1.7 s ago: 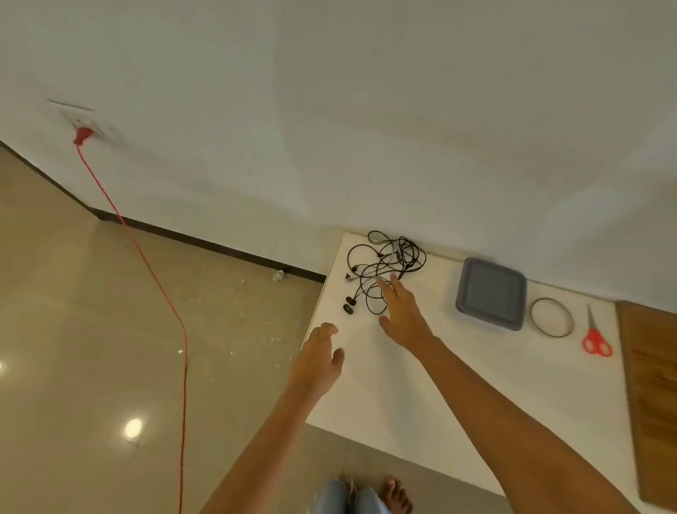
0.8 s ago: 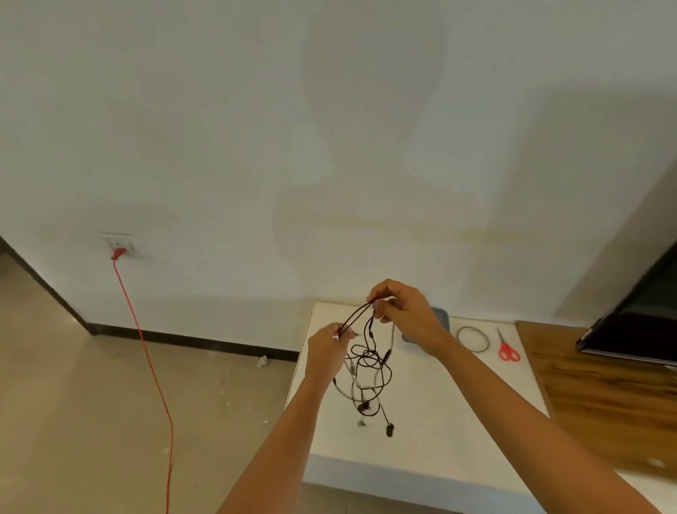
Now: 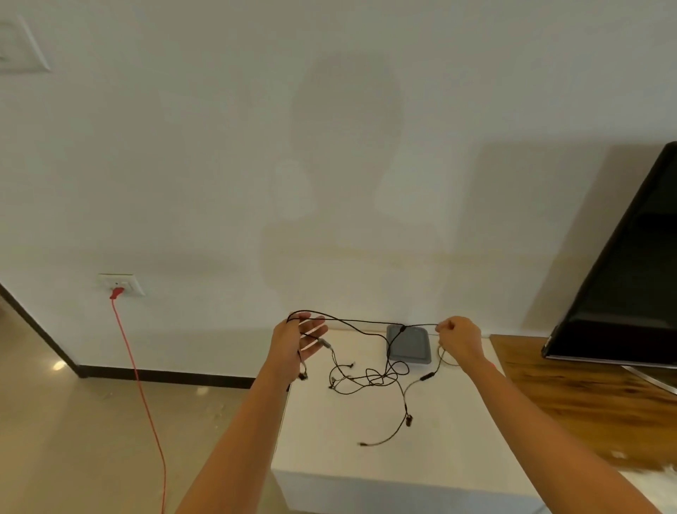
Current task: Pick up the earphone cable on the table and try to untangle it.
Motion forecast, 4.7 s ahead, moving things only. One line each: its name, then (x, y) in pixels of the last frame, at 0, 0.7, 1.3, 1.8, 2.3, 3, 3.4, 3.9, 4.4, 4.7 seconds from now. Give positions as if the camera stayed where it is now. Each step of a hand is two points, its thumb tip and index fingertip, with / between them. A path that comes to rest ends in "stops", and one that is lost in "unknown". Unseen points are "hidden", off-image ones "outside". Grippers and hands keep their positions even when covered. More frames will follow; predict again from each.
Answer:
black earphones with silver splitter: (336, 360) (362, 374) (356, 378) (357, 372) (369, 377) (384, 386) (376, 376) (415, 393) (399, 398) (394, 392)
black earphones with inline remote: (404, 376) (384, 333) (379, 312) (416, 355) (433, 311) (479, 275) (475, 272) (450, 292) (451, 291) (426, 353)
left hand: (302, 322)/(311, 317) (360, 343)/(325, 311) (383, 337)/(381, 343) (357, 318)/(369, 325) (319, 326)/(330, 330) (300, 342)/(308, 339) (325, 355)/(331, 357) (383, 370)/(360, 337) (417, 358)/(417, 360) (415, 352)/(417, 354)
right hand: (446, 327)/(437, 330) (415, 262)/(414, 266) (404, 266)/(402, 266) (391, 320)/(391, 325) (467, 264)/(452, 267) (551, 196)/(543, 178) (515, 194)/(510, 172) (449, 238)/(441, 217) (439, 253)/(438, 231) (412, 350)/(407, 339)

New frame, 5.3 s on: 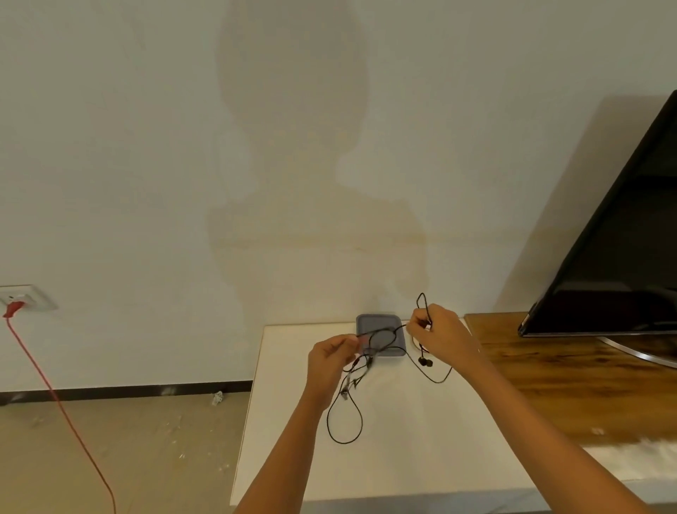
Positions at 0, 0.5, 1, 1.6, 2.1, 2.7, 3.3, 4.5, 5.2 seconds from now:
black earphones with silver splitter: (349, 390) (405, 385) (396, 382) (364, 378) (331, 376) (357, 371) (356, 336) (312, 280) (307, 377)
black earphones with inline remote: (413, 344) (425, 324) (420, 339) (398, 364) (413, 358) (396, 404) stops
left hand: (353, 339)/(363, 339) (293, 336)/(304, 335) (353, 357)/(364, 383) (365, 339)/(372, 346) (327, 327)/(337, 325) (339, 298)/(354, 299) (358, 316)/(350, 323) (276, 224)/(261, 236) (289, 313)/(288, 308)
right hand: (411, 323)/(422, 335) (444, 313)/(447, 325) (422, 309)/(413, 312) (397, 331)/(401, 325) (437, 345)/(443, 350) (359, 379)/(350, 358) (363, 285)/(357, 290) (354, 351)/(350, 365) (408, 357)/(380, 355)

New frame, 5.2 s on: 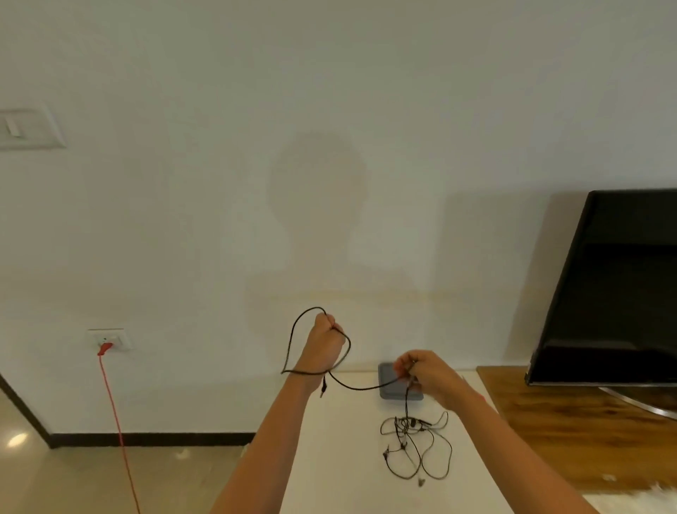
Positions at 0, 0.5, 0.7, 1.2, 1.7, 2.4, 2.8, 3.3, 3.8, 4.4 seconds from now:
black earphones with silver splitter: (344, 384) (363, 387) (348, 410) (345, 436) (390, 370) (377, 354) (383, 339) (394, 306) (355, 356) (364, 352)
left hand: (332, 337)/(334, 330) (349, 357)/(349, 356) (368, 363)/(363, 356) (353, 362)/(349, 379) (338, 357)/(349, 366) (335, 319)/(353, 319) (362, 329)/(376, 351) (320, 315)/(336, 320) (326, 331)/(340, 343) (338, 325)/(350, 341)
right hand: (416, 375)/(396, 372) (411, 400)/(403, 374) (353, 373)/(353, 340) (407, 373)/(398, 374) (385, 378)/(379, 379) (393, 374)/(384, 386) (388, 331)/(389, 354) (405, 371)/(404, 383) (384, 363)/(391, 379) (373, 362)/(376, 383)

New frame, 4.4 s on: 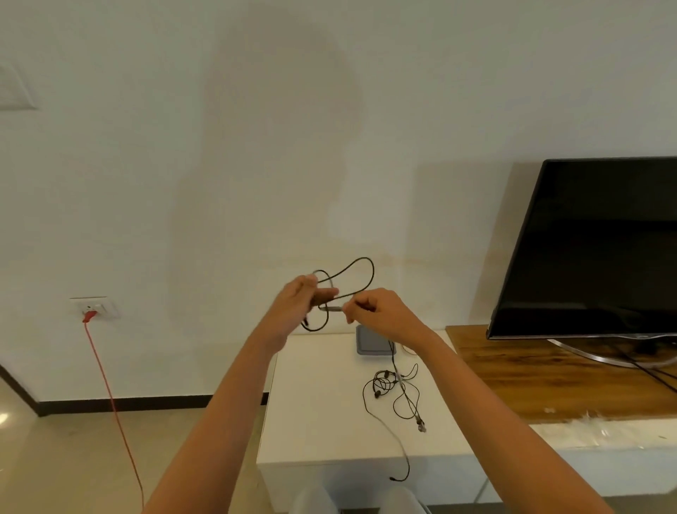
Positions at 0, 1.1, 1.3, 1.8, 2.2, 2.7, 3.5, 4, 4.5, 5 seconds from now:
black earphones with silver splitter: (336, 297) (286, 273) (283, 271) (280, 271) (277, 273) (280, 278) (277, 282) (277, 283) (285, 282) (332, 306)
left hand: (313, 274)/(324, 288) (272, 264)/(258, 272) (265, 260)/(251, 269) (258, 254)/(245, 265) (253, 254)/(241, 264) (257, 259)/(246, 268) (250, 258)/(238, 270) (252, 264)/(239, 275) (260, 261)/(246, 272) (337, 288)/(323, 301)
right hand: (344, 305)/(346, 322) (363, 335)/(359, 333) (367, 347)/(365, 344) (369, 355)/(366, 355) (368, 353)/(368, 354) (372, 370)/(360, 374) (379, 378)/(379, 389) (382, 377)/(379, 374) (380, 382)/(373, 383) (345, 312)/(336, 307)

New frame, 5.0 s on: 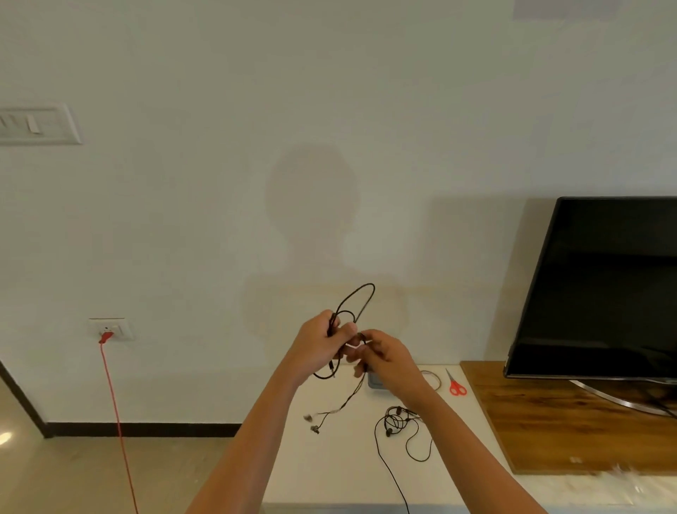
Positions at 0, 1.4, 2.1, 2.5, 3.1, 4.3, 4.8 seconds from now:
black earphones with silver splitter: (347, 339) (388, 235) (363, 349) (364, 352) (353, 383) (349, 327) (346, 338)
left hand: (353, 321)/(339, 333) (319, 299)/(324, 310) (349, 325)/(352, 333) (332, 323)/(345, 328) (339, 331)/(353, 333) (342, 325)/(352, 332) (336, 312)/(344, 316)
right hand: (360, 345)/(351, 339) (424, 217)/(416, 218) (380, 316)/(372, 312) (369, 337)/(360, 339) (352, 339)/(347, 345) (360, 311)/(360, 319) (347, 349)/(340, 361)

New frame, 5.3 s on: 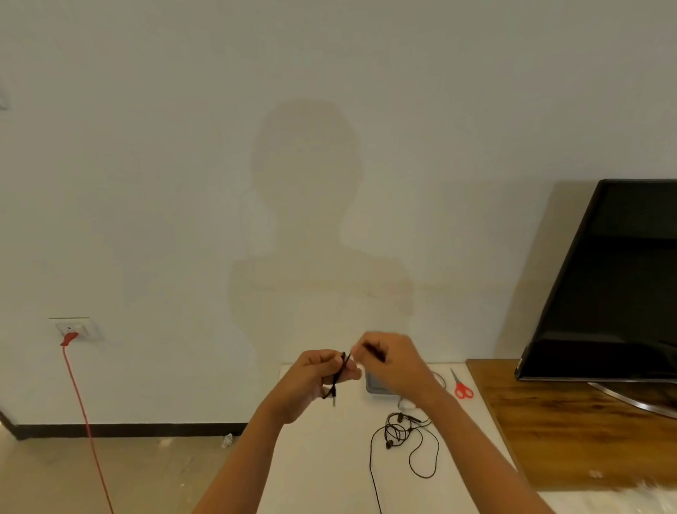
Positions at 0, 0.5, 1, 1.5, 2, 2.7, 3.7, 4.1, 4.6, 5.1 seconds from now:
black earphones with silver splitter: (338, 373) (326, 337) (334, 353) (342, 359) (323, 347) (345, 353) (348, 390) (339, 381) stops
left hand: (343, 359)/(356, 370) (316, 314)/(327, 319) (337, 330)/(352, 340) (344, 338)/(351, 346) (323, 320)/(333, 330) (335, 324)/(345, 337) (349, 360)/(364, 373) (328, 352)/(334, 371) (326, 363)/(329, 379) (321, 369)/(330, 384)
right hand: (352, 347)/(352, 357) (342, 375)/(338, 391) (350, 344)/(355, 334) (351, 330)/(354, 333) (352, 385)/(357, 399) (360, 341)/(358, 352) (354, 352)/(354, 350) (344, 366)/(331, 373) (354, 359)/(346, 373) (350, 356)/(344, 372)

